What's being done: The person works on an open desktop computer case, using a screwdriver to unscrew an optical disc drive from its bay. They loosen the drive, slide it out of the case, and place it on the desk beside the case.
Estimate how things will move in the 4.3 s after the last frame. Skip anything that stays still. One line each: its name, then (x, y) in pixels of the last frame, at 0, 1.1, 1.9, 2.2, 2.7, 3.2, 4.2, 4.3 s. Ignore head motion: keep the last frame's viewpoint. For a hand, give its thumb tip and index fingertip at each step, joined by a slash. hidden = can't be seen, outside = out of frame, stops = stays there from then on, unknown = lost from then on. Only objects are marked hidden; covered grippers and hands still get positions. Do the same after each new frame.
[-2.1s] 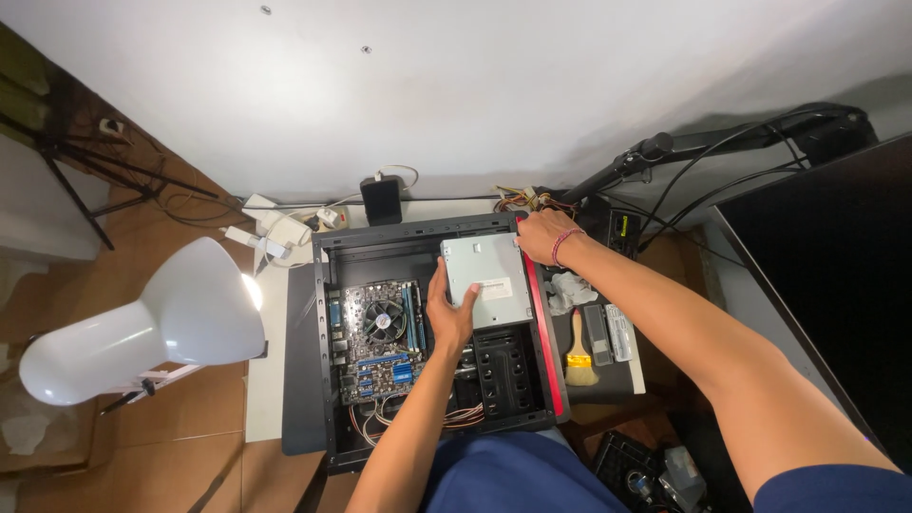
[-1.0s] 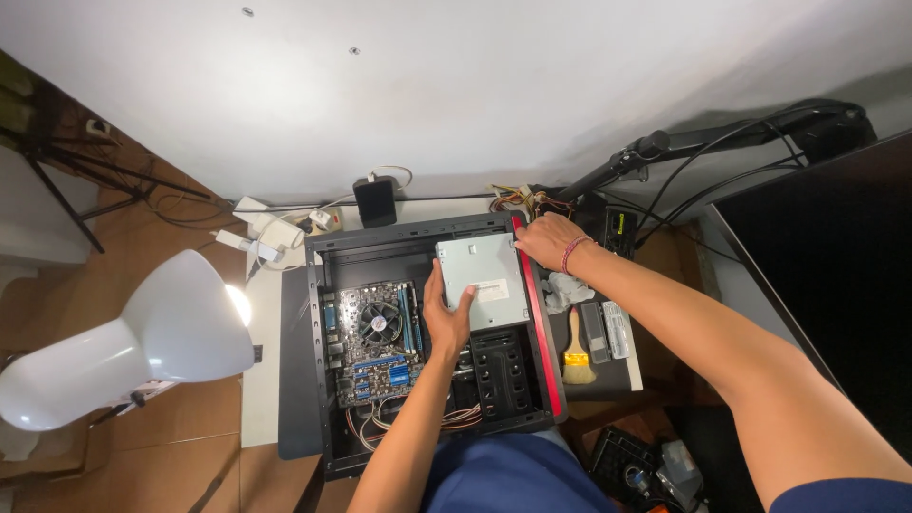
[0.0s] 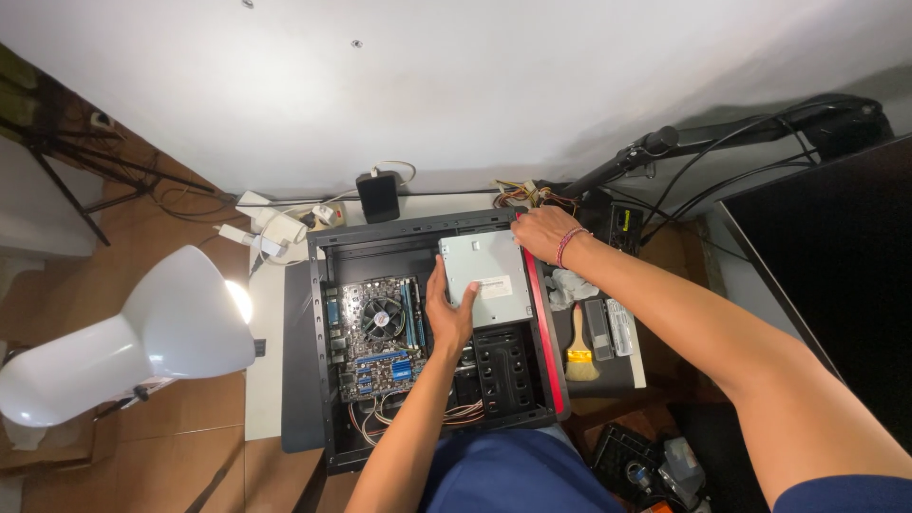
right hand: (518, 239)/(528, 236) (515, 237)/(526, 229) (517, 240)/(526, 226) (523, 242)/(530, 216) (518, 233)/(525, 223) (507, 230)/(524, 227) (529, 239)/(532, 234) (521, 243)/(531, 238)

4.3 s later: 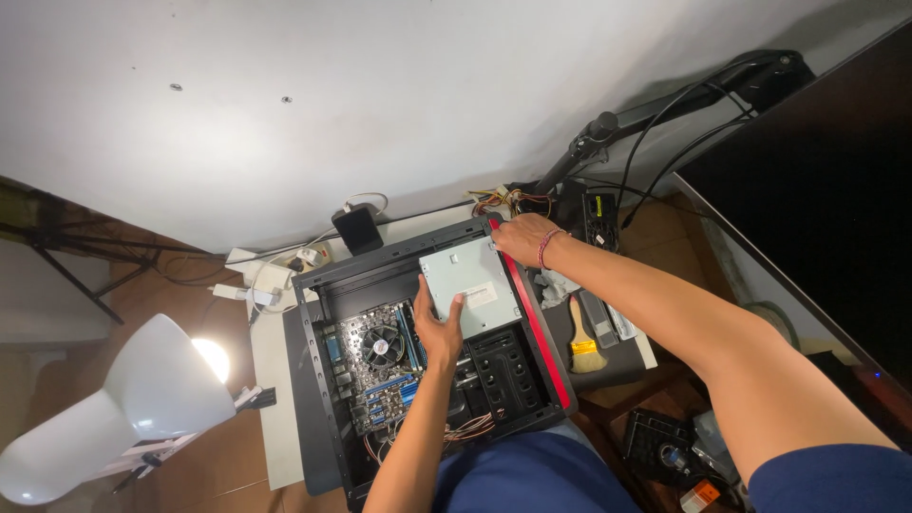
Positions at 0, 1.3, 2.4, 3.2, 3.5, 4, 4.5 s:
small blue-handled screwdriver: hidden (598, 263) hidden hidden hidden hidden (617, 347)
left hand: (460, 295)/(421, 275) (461, 300)/(425, 274) (467, 306)/(439, 281) stops
right hand: (499, 248)/(508, 242) (598, 277)/(595, 279) (627, 329)/(620, 324) (623, 324)/(621, 326) (623, 323)/(620, 323) (619, 325)/(627, 321) (604, 339)/(607, 334)

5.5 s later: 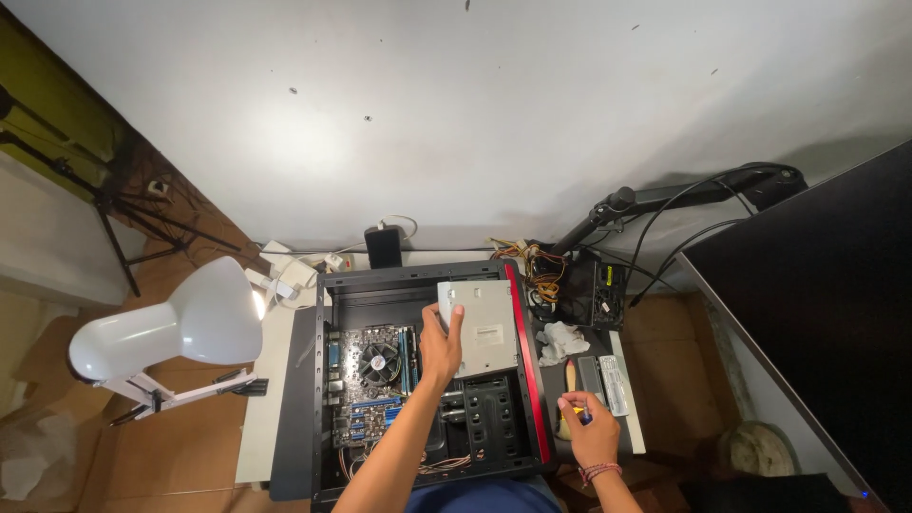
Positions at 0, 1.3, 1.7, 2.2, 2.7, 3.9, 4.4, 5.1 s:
silver optical disc drive: (479, 326) (495, 391) (489, 379) (488, 373) (487, 371) (501, 351) (496, 339) (493, 338)
small blue-handled screwdriver: (580, 412) (522, 367) (527, 364) (529, 366) (526, 363) hidden hidden (509, 294)
left hand: (460, 307)/(446, 310) (496, 376)/(464, 356) (495, 379)/(464, 355) (495, 380)/(464, 354) (494, 382)/(464, 354) (478, 330)/(468, 324) (470, 319)/(457, 309) (472, 332)/(451, 307)
right hand: (561, 401)/(567, 398) (490, 357)/(495, 349) (491, 361)/(494, 358) (493, 365)/(497, 362) (490, 367)/(496, 363) (465, 319)/(484, 305) (459, 309)/(478, 297) (505, 303)/(498, 283)

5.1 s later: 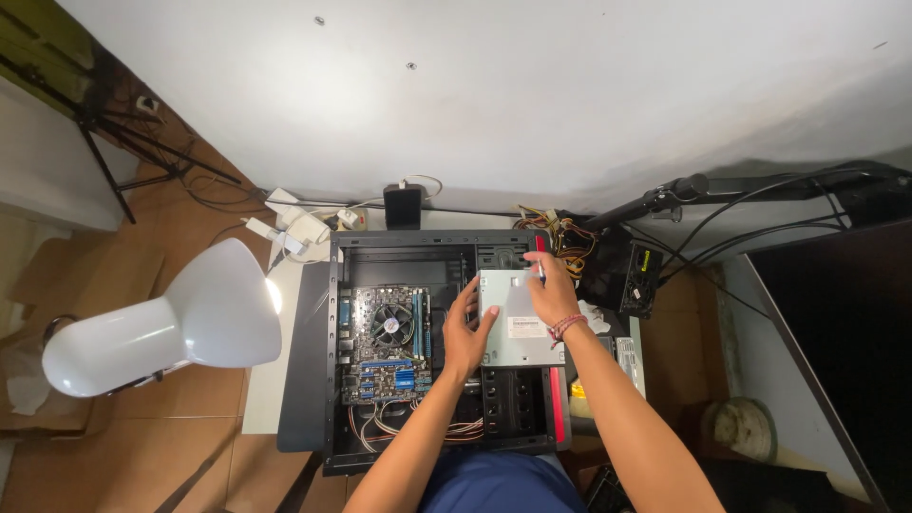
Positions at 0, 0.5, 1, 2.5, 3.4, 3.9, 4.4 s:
small blue-handled screwdriver: (540, 269) (537, 317) (544, 314) (505, 277) (482, 277) (478, 277) (480, 294)
right hand: (533, 278)/(529, 256) (529, 317)/(525, 301) (542, 314)/(537, 304) (499, 281)/(503, 267) (489, 283)/(492, 278) (480, 283)/(494, 278) (487, 300)/(492, 289)

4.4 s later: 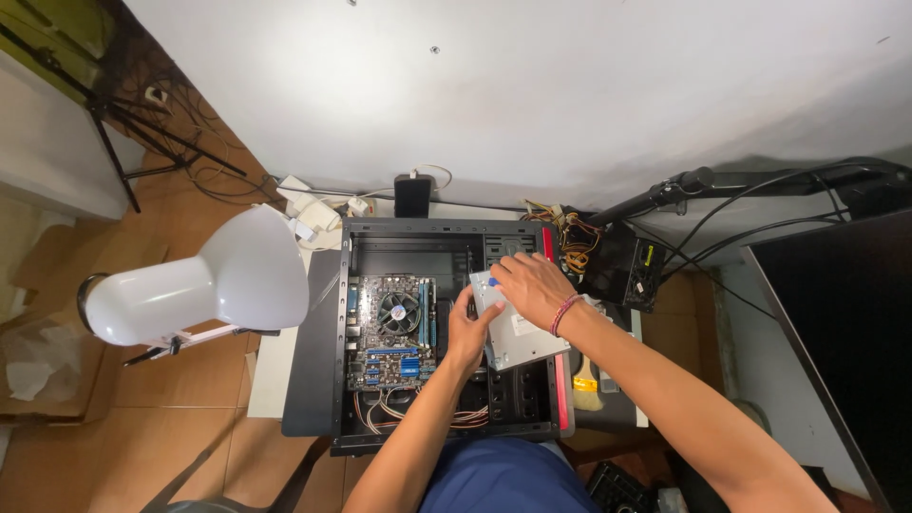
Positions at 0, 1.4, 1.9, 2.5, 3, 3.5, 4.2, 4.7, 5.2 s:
silver optical disc drive: (519, 319) (525, 327) (522, 326) (521, 323) (521, 320) (519, 319) (513, 311) (467, 329) (447, 342)
small blue-handled screwdriver: (492, 282) (497, 290) (496, 292) (496, 290) (498, 283) (497, 283) (577, 279) (576, 363) hidden
left hand: (502, 305)/(488, 284) (514, 315)/(490, 291) (513, 316)/(487, 291) (512, 314)/(484, 288) (512, 308)/(488, 284) (511, 309)/(481, 281) (496, 297)/(479, 276) (429, 313)/(449, 311) (404, 329)/(422, 323)
right hand: (499, 288)/(503, 279) (513, 292)/(512, 289) (501, 297)/(517, 294) (496, 292)/(518, 296) (516, 286)/(518, 284) (501, 289)/(517, 288) (562, 276)/(559, 276) (571, 368)/(580, 362) (564, 371)/(578, 356)

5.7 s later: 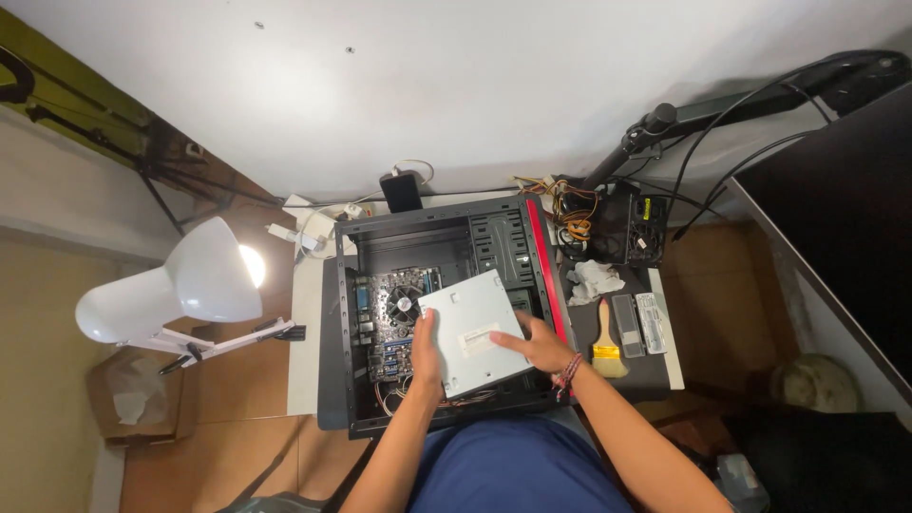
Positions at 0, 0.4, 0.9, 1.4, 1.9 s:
silver optical disc drive: (476, 333) (496, 324) (648, 275) (625, 282) (588, 222)
left hand: (428, 312)/(443, 314) (430, 325)/(442, 316) (472, 360)/(473, 349) (513, 342)/(512, 334) (575, 332)/(572, 323)
right hand: (494, 337)/(495, 317) (514, 339)/(518, 318) (648, 295)/(678, 293) (620, 299)/(649, 298) (582, 245)/(606, 228)

